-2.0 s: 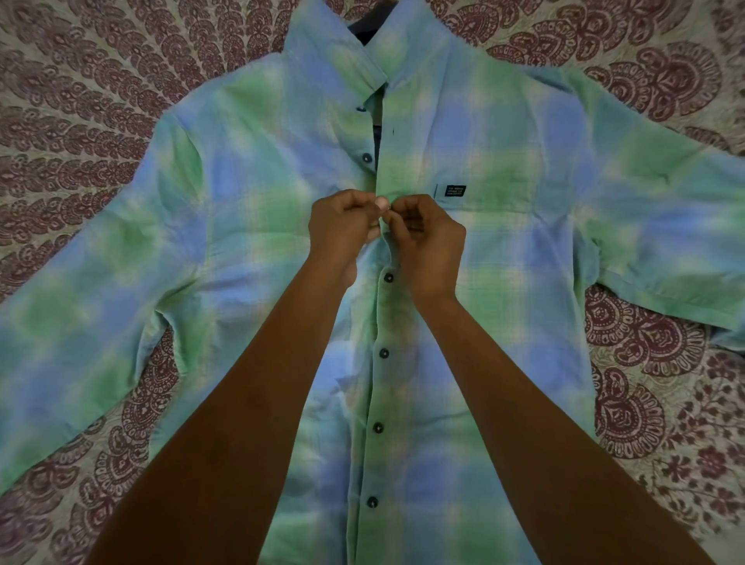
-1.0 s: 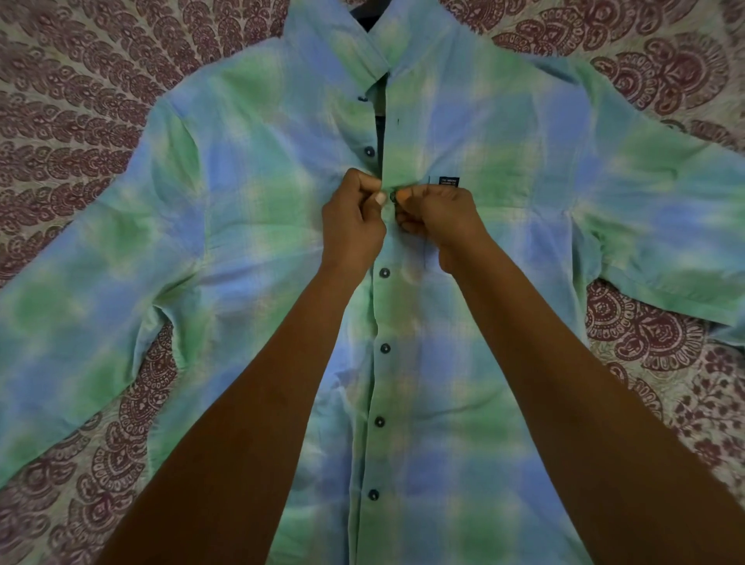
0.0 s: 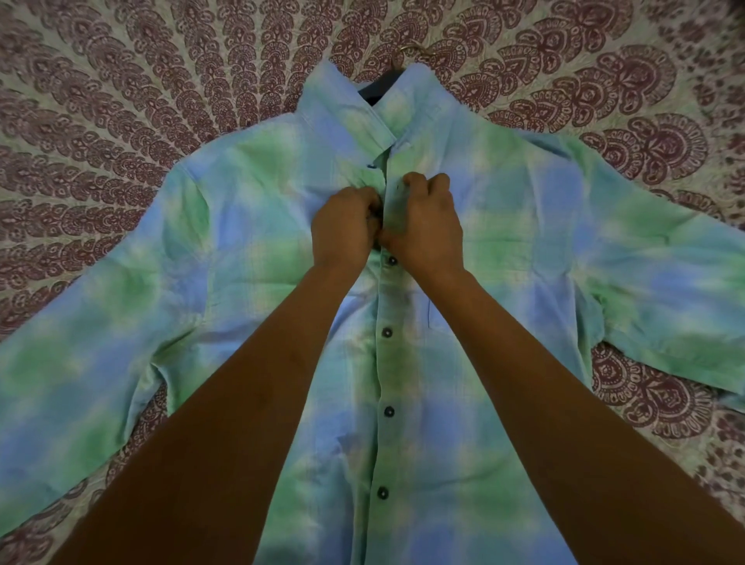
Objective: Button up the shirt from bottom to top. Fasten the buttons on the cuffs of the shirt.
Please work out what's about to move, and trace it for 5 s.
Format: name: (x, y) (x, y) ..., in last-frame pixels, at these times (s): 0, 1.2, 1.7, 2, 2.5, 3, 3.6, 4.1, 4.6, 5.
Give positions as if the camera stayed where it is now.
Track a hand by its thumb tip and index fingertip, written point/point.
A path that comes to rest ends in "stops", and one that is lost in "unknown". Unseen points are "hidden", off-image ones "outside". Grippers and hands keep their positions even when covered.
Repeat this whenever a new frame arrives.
blue and green plaid shirt: (391, 367) (391, 366) (392, 366) (391, 366) (391, 366) (391, 367) (391, 366) (391, 366) (390, 365) (411, 398)
left hand: (370, 216)/(377, 210) (392, 180)/(400, 173) (396, 181)/(402, 175) (399, 189)/(407, 184) (400, 187)/(403, 189) (399, 184)/(398, 189) (398, 191)/(401, 190) (398, 202)/(398, 200) (377, 191)/(377, 184) (455, 306)/(453, 292)
right hand: (382, 224)/(409, 184) (412, 185)/(400, 193) (416, 193)/(408, 195) (417, 196)/(411, 192) (404, 196)/(410, 196) (401, 201)/(408, 192) (412, 191)/(408, 198) (418, 198)/(411, 197) (418, 200)/(413, 207) (546, 336)/(533, 314)

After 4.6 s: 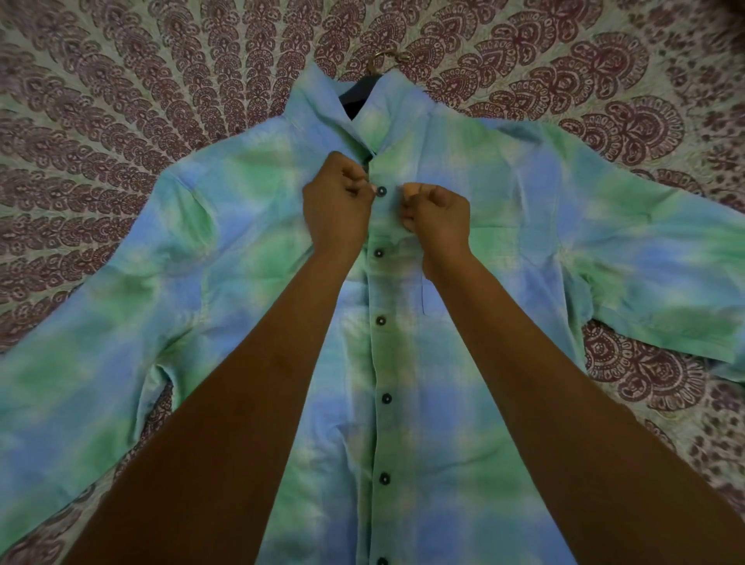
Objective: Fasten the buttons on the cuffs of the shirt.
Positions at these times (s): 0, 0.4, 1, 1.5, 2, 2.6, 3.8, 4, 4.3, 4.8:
blue and green plaid shirt: (387, 355) (407, 383) (407, 383) (487, 439) (481, 460) (479, 435) (504, 449) (497, 447) (512, 457) (541, 477)
left hand: (363, 185)/(362, 178) (440, 286)/(438, 273) outside outside outside outside outside outside outside outside
right hand: (404, 192)/(398, 198) (530, 310)/(516, 290) outside outside outside outside outside outside outside outside

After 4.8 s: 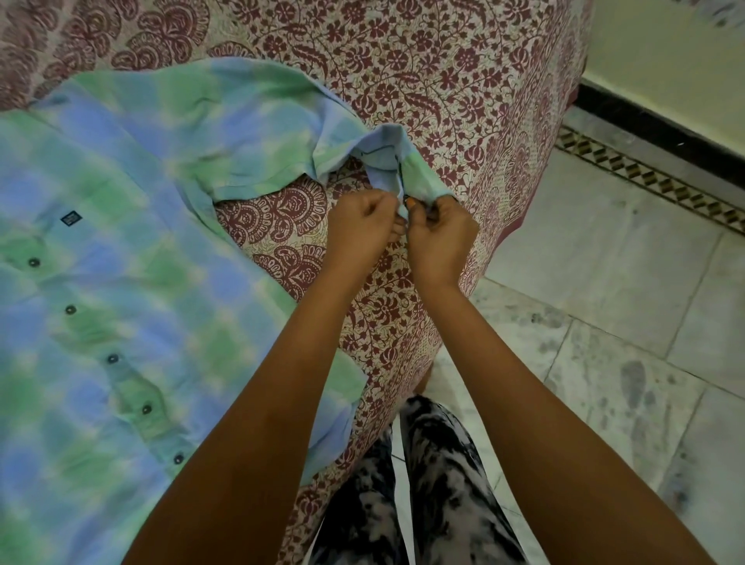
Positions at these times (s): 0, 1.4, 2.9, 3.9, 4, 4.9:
blue and green plaid shirt: (116, 341) (109, 341) (118, 340) (98, 363) (98, 363) (68, 385)
left hand: (392, 198)/(407, 211) (397, 216)/(396, 215) (387, 245)/(378, 234) outside outside outside
right hand: (417, 199)/(414, 214) (399, 211)/(427, 184) (456, 290)/(446, 269) outside outside outside

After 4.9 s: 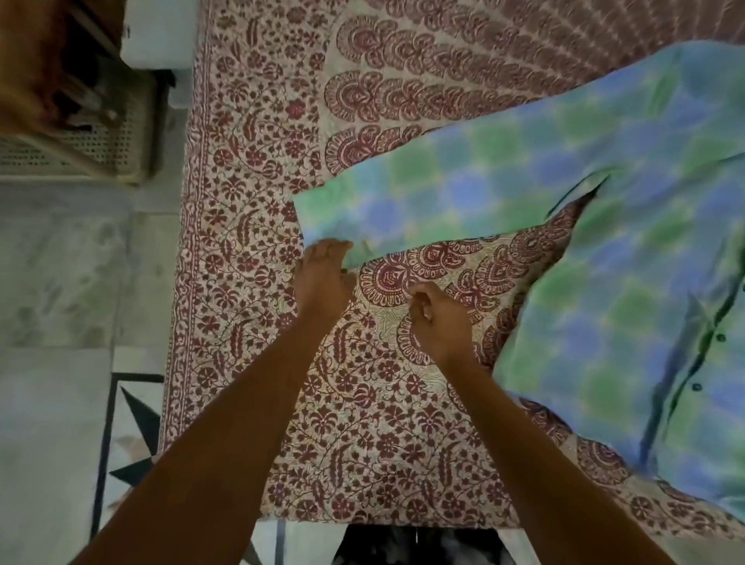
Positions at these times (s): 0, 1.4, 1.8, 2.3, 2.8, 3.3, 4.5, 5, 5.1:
blue and green plaid shirt: (663, 250) (652, 257) (646, 265) (644, 274) (646, 277) (645, 284) (645, 300) stops
left hand: (349, 272)/(346, 243) (357, 276)/(369, 264) (383, 288)/(387, 283) (392, 287)/(393, 290) (418, 301)/(414, 303) (410, 304)/(415, 301) (429, 297)/(437, 305) (426, 300)/(423, 298) (429, 299)/(419, 283)
right hand: (415, 300)/(410, 287) (426, 301)/(432, 297) (434, 302)/(430, 296) (426, 306)/(423, 297) (431, 306)/(425, 298) (424, 314)/(420, 307) (443, 309)/(441, 303) (437, 310)/(431, 309) (438, 310)/(433, 310)

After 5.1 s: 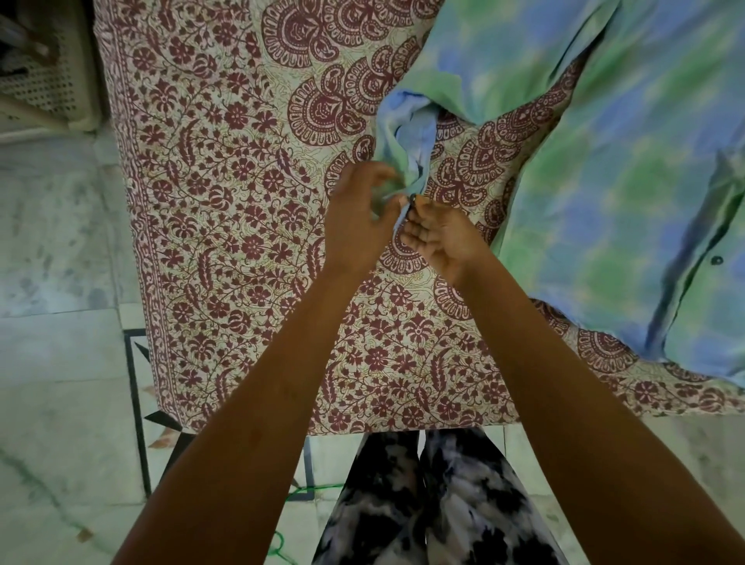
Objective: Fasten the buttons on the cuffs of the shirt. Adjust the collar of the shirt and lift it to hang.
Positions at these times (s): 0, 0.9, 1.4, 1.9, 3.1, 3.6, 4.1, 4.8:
blue and green plaid shirt: (661, 154) (681, 112) outside outside outside outside outside outside
left hand: (397, 191)/(386, 175) (321, 242)/(317, 208) (379, 201)/(370, 157) outside outside outside outside outside
right hand: (413, 206)/(404, 204) (379, 192)/(395, 193) (448, 182)/(458, 197) outside outside outside outside outside

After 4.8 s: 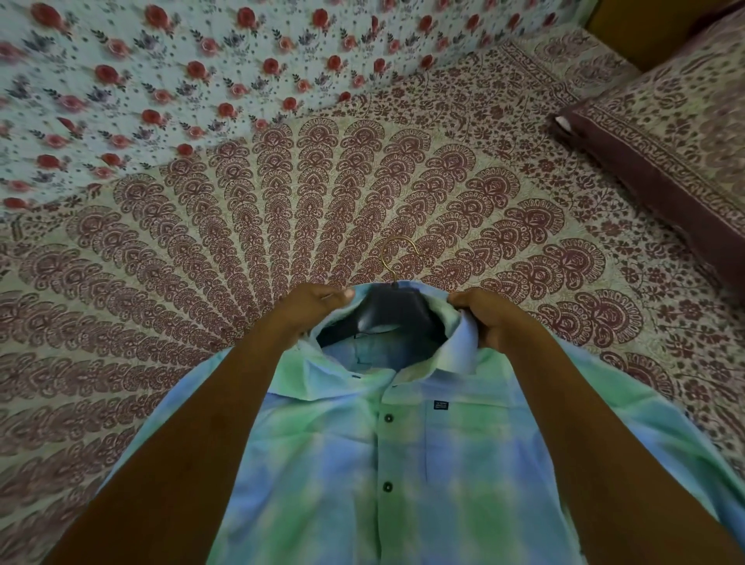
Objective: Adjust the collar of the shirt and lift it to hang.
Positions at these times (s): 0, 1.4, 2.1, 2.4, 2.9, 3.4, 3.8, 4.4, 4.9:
blue and green plaid shirt: (389, 466) (392, 519) (393, 519) (392, 499) (390, 477) (389, 466) (393, 508) hidden hidden
black hanger with metal hook: (392, 305) (392, 305) (392, 305) (392, 305) (392, 305) (393, 294) (384, 250) hidden hidden
left hand: (352, 289)/(345, 293) (326, 376)/(326, 365) (340, 378)/(339, 373) (361, 357)/(350, 355) (346, 322)/(323, 315) (349, 325)/(329, 310) (319, 310)/(289, 284) unknown
right hand: (448, 302)/(445, 309) (464, 341)/(460, 346) (455, 352)/(455, 336) (423, 351)/(429, 351) (446, 321)/(455, 308) (458, 324)/(459, 319) (478, 313)/(481, 292) unknown

